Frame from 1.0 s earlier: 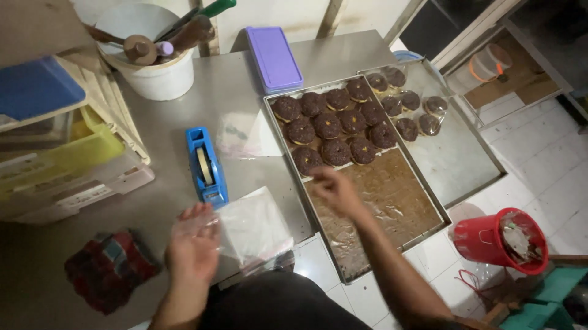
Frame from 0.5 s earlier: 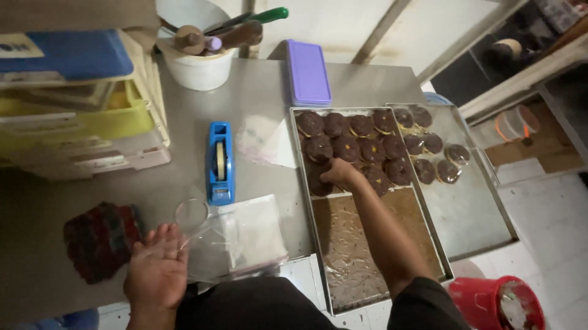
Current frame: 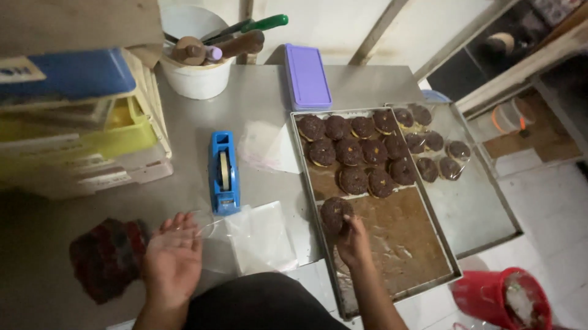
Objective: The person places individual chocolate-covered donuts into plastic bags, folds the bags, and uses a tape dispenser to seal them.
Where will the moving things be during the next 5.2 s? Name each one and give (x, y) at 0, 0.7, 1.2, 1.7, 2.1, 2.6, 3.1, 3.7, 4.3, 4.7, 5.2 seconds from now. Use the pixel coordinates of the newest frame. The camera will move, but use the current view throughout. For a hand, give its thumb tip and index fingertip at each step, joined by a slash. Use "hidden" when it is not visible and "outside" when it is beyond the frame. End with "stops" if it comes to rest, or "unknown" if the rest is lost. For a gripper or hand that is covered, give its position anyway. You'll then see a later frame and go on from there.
chocolate-covered donut: (335, 214) (255, 240) (238, 235) (225, 237) (218, 226) (242, 263) (251, 246) (248, 238) (257, 253) (256, 256) (252, 270)
clear plastic bag: (195, 234) (237, 237) (220, 236) (227, 233) (231, 220) (245, 243) (249, 231) (248, 227) (260, 247) (258, 251) (254, 263)
left hand: (162, 229)/(167, 225) (181, 219)/(209, 214) (169, 238)/(207, 219) (170, 240)/(211, 216) (160, 236)/(203, 202) (220, 238)/(257, 239) (216, 228)/(240, 217) (211, 221)/(241, 215) (233, 223)/(250, 220) (230, 230)/(240, 215) (239, 251)/(255, 241)
right hand: (346, 216)/(352, 220) (287, 234)/(271, 229) (272, 239)/(260, 222) (263, 256)/(259, 235) (256, 235)/(264, 234) (277, 219)/(268, 212) (305, 223)/(289, 206) (312, 246)/(302, 264) (285, 252)/(274, 224) (284, 251)/(274, 232) (286, 238)/(280, 225)

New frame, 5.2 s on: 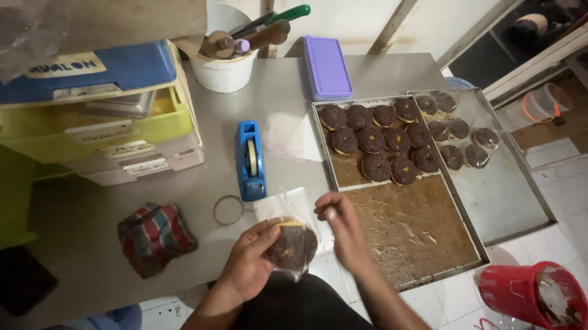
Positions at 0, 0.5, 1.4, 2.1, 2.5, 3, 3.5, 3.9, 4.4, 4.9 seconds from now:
chocolate-covered donut: (291, 245) (297, 269) (275, 263) (185, 235) (157, 222) (79, 318) outside (230, 288) (364, 268) (479, 196)
clear plastic bag: (291, 240) (298, 258) (277, 261) (185, 233) (155, 220) (75, 315) outside (226, 290) (362, 264) (479, 196)
left hand: (278, 229)/(291, 221) (290, 234)/(304, 241) (262, 231)/(264, 234) (155, 239)/(169, 232) (118, 219)/(139, 211) (50, 269)/(64, 290) (88, 329)/outside (205, 246)/(219, 256) (326, 234)/(335, 238) (299, 248)/(321, 250)
right hand: (323, 215)/(316, 203) (301, 201)/(307, 201) (296, 240)/(283, 218) (260, 170)/(256, 178) (263, 193)/(259, 201) (212, 242)/(220, 268) outside (264, 264)/(246, 255) (392, 254)/(364, 249) (500, 201)/(487, 193)

